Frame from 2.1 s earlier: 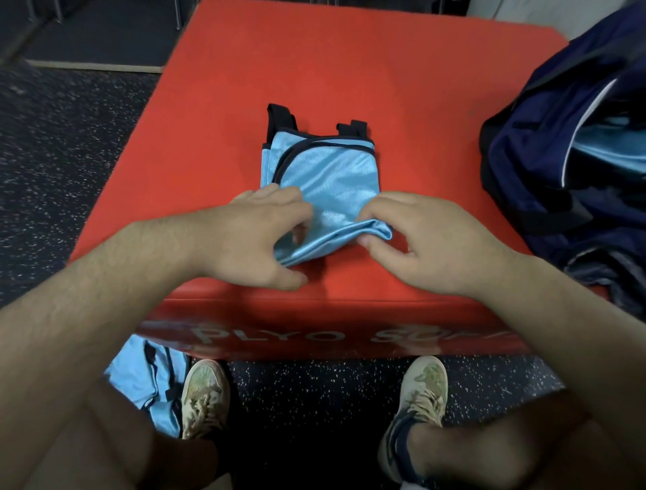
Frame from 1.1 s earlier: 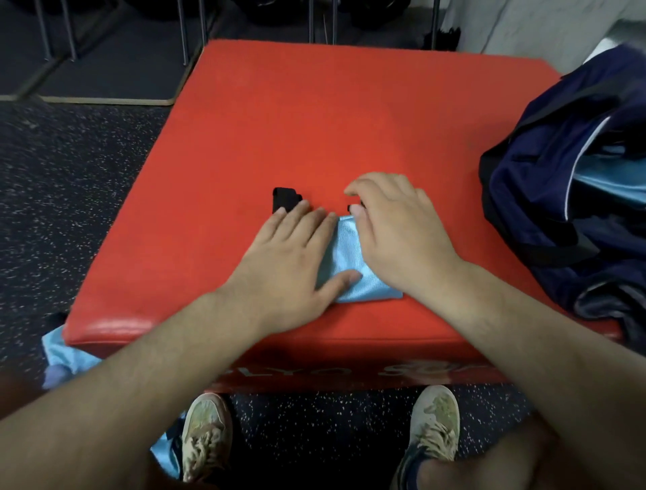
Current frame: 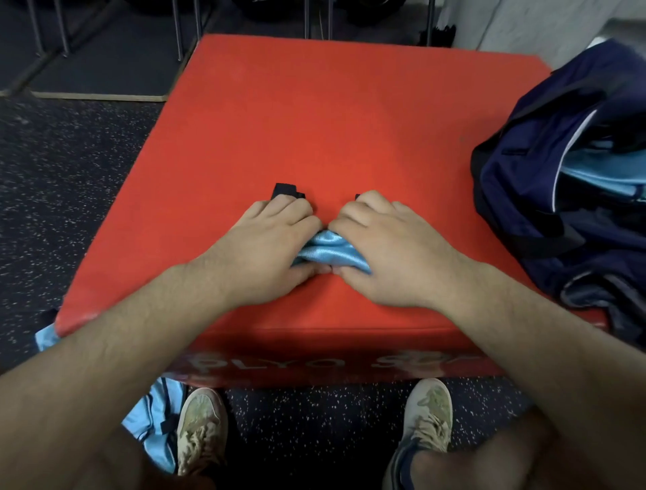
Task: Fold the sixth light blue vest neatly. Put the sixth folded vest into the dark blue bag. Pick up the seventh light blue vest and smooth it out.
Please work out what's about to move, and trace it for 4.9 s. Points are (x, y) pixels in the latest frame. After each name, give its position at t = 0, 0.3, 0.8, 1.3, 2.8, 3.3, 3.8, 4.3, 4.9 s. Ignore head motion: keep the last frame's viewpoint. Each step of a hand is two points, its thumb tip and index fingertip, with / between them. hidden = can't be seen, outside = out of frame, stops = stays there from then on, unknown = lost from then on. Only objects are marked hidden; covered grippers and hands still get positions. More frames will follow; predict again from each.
light blue vest with black trim: (329, 250) (326, 253) (328, 260) (319, 207) outside outside (627, 140) (602, 151) (611, 151)
dark blue duffel bag: (567, 192) (567, 192) (567, 192) (567, 192) (567, 192) (587, 217) (616, 216) outside outside
left hand: (330, 268)/(315, 236) (307, 290)/(308, 213) (330, 303)/(328, 208) (294, 207)/(252, 161) (608, 89)/(574, 39) (550, 159)/(569, 115) (540, 145)/(569, 96) (518, 163)/(549, 116) (365, 130)/(354, 135)
right hand: (333, 272)/(334, 236) (356, 286)/(353, 230) (335, 254)/(322, 223) (327, 206)/(343, 212) outside (634, 147)/outside (562, 158)/(593, 131) (564, 190)/(561, 152) (392, 116)/(383, 116)

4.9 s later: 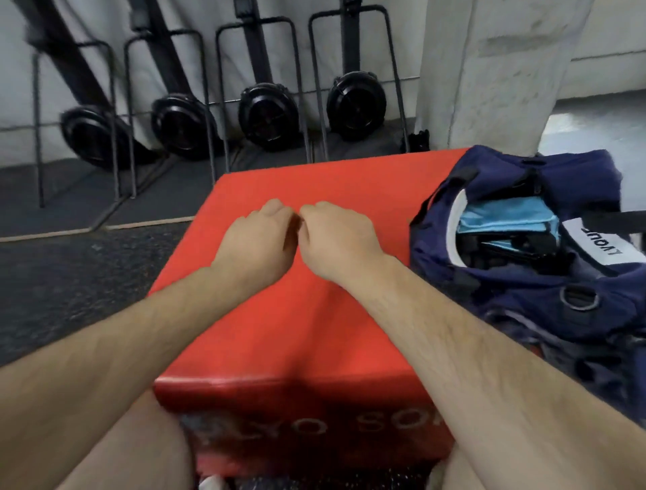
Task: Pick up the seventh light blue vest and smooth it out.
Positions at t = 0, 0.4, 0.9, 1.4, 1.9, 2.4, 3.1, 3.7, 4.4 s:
light blue vest with black trim: (124, 479) (124, 479) (124, 479) (108, 451) (71, 449) outside (174, 281) (256, 291) (267, 300)
left hand: (292, 229)/(288, 232) (62, 352)/(69, 350) (48, 489)/(50, 482) outside outside outside (161, 156)/(165, 162) (263, 257)/(256, 238) (248, 241)/(245, 226)
right hand: (302, 220)/(302, 219) (72, 336)/(76, 332) (46, 486)/(60, 484) outside outside/(100, 466) outside (203, 160)/(198, 155) (311, 214)/(318, 224) (332, 237)/(330, 197)

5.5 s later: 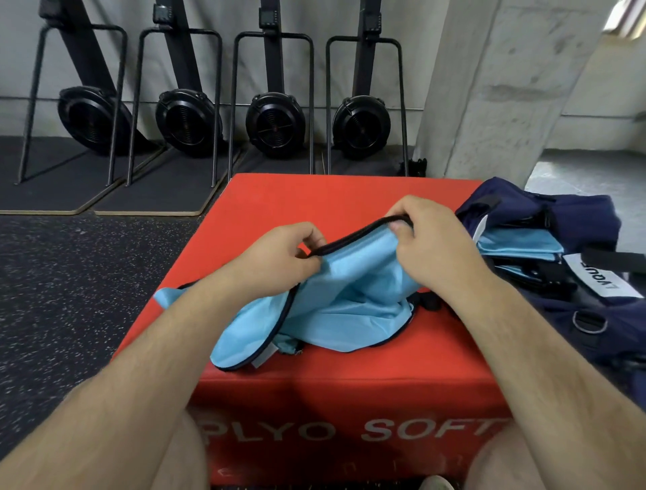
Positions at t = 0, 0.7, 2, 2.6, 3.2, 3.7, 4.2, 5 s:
light blue vest with black trim: (328, 298) (335, 296) (301, 240) (317, 240) (348, 184) (310, 214) (315, 210) (304, 221)
left hand: (321, 259)/(324, 253) (266, 256)/(296, 246) (174, 93)/(189, 103) (182, 117)/(170, 81) (185, 91)/(122, 32) (195, 139)/(197, 123) (219, 209)/(232, 191) (259, 254)/(265, 244)
right hand: (395, 223)/(386, 219) (380, 243)/(371, 248) (436, 120)/(421, 124) (417, 126)/(440, 91) (539, 7)/(544, 71) (441, 155)/(439, 137) (406, 228)/(395, 203) (356, 258)/(347, 246)

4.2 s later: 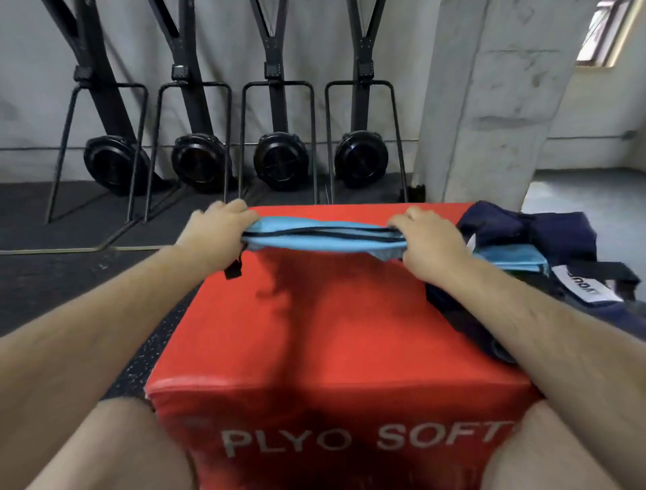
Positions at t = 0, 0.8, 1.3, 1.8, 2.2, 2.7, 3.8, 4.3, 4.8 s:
light blue vest with black trim: (323, 236) (313, 247) (312, 274) (317, 290) (311, 288) (317, 285) (311, 297) (321, 298) (319, 297)
left hand: (242, 239)/(253, 223) (273, 278)/(278, 269) (244, 333)/(257, 328) (313, 360)/(301, 363) (364, 319)/(363, 303) (335, 301)/(328, 289) (214, 294)/(224, 293) (242, 265)/(243, 261) (264, 259)/(269, 264)
right hand: (401, 248)/(391, 228) (361, 278)/(353, 268) (365, 323)/(367, 312) (375, 361)/(381, 361) (374, 307)/(375, 291) (342, 304)/(338, 277) (253, 276)/(252, 266) (250, 278)/(254, 262) (249, 284)/(255, 270)

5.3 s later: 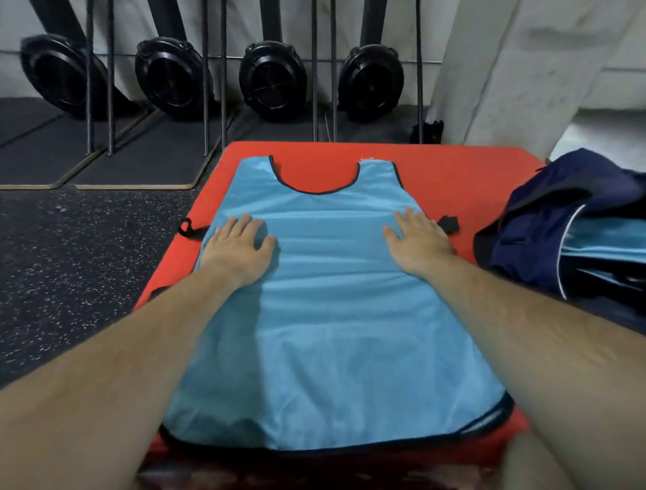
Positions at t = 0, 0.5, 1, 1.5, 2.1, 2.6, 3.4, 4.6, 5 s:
light blue vest with black trim: (328, 288) (335, 294) (330, 305) (338, 322) (337, 327) (341, 319) (378, 385) (330, 300) (331, 300)
left hand: (268, 237)/(258, 220) (312, 280)/(305, 254) (321, 363)/(314, 318) (246, 376)/(205, 333) (308, 437)/(307, 416) (208, 412)/(240, 383) (106, 372)/(115, 391) (240, 219)/(245, 202) (238, 207)/(243, 207)
right hand: (388, 229)/(400, 212) (370, 287)/(377, 262) (331, 368)/(333, 322) (455, 385)/(464, 341) (413, 432)/(394, 404) (486, 382)/(464, 363) (617, 346)/(614, 369) (415, 222)/(413, 220) (424, 220)/(422, 218)

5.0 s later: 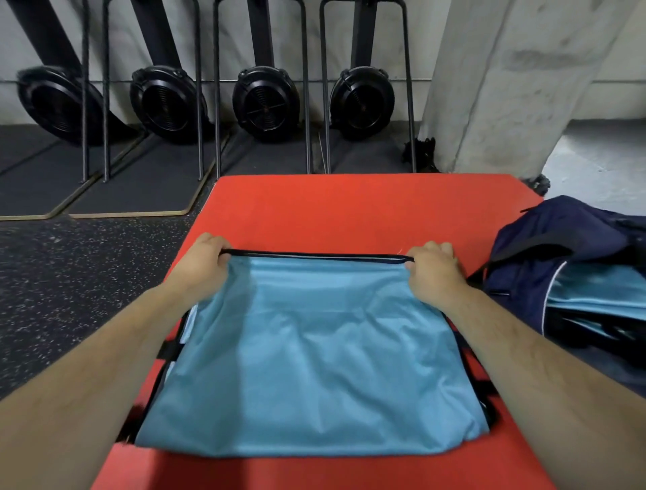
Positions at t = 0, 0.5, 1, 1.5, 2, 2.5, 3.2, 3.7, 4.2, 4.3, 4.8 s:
light blue vest with black trim: (318, 349) (307, 340) (249, 347) (248, 390) (297, 277) (319, 369) (313, 391) (312, 411) (323, 388) (324, 387) (328, 380)
left hand: (222, 256)/(227, 254) (173, 235)/(187, 230) outside outside (67, 271)/(91, 253) (192, 454)/(210, 425) (194, 465)/(201, 465) (182, 466)/(181, 449) (206, 357)/(206, 339) (221, 340)/(220, 317) (219, 313)/(220, 287)
right hand: (411, 262)/(409, 258) (431, 243)/(423, 233) (588, 185)/(589, 114) (576, 165)/(555, 118) (498, 279)/(482, 230) (435, 438)/(428, 415) (307, 477)/(311, 428) outside outside/(197, 384) outside/(197, 382) (132, 473)/(199, 379)

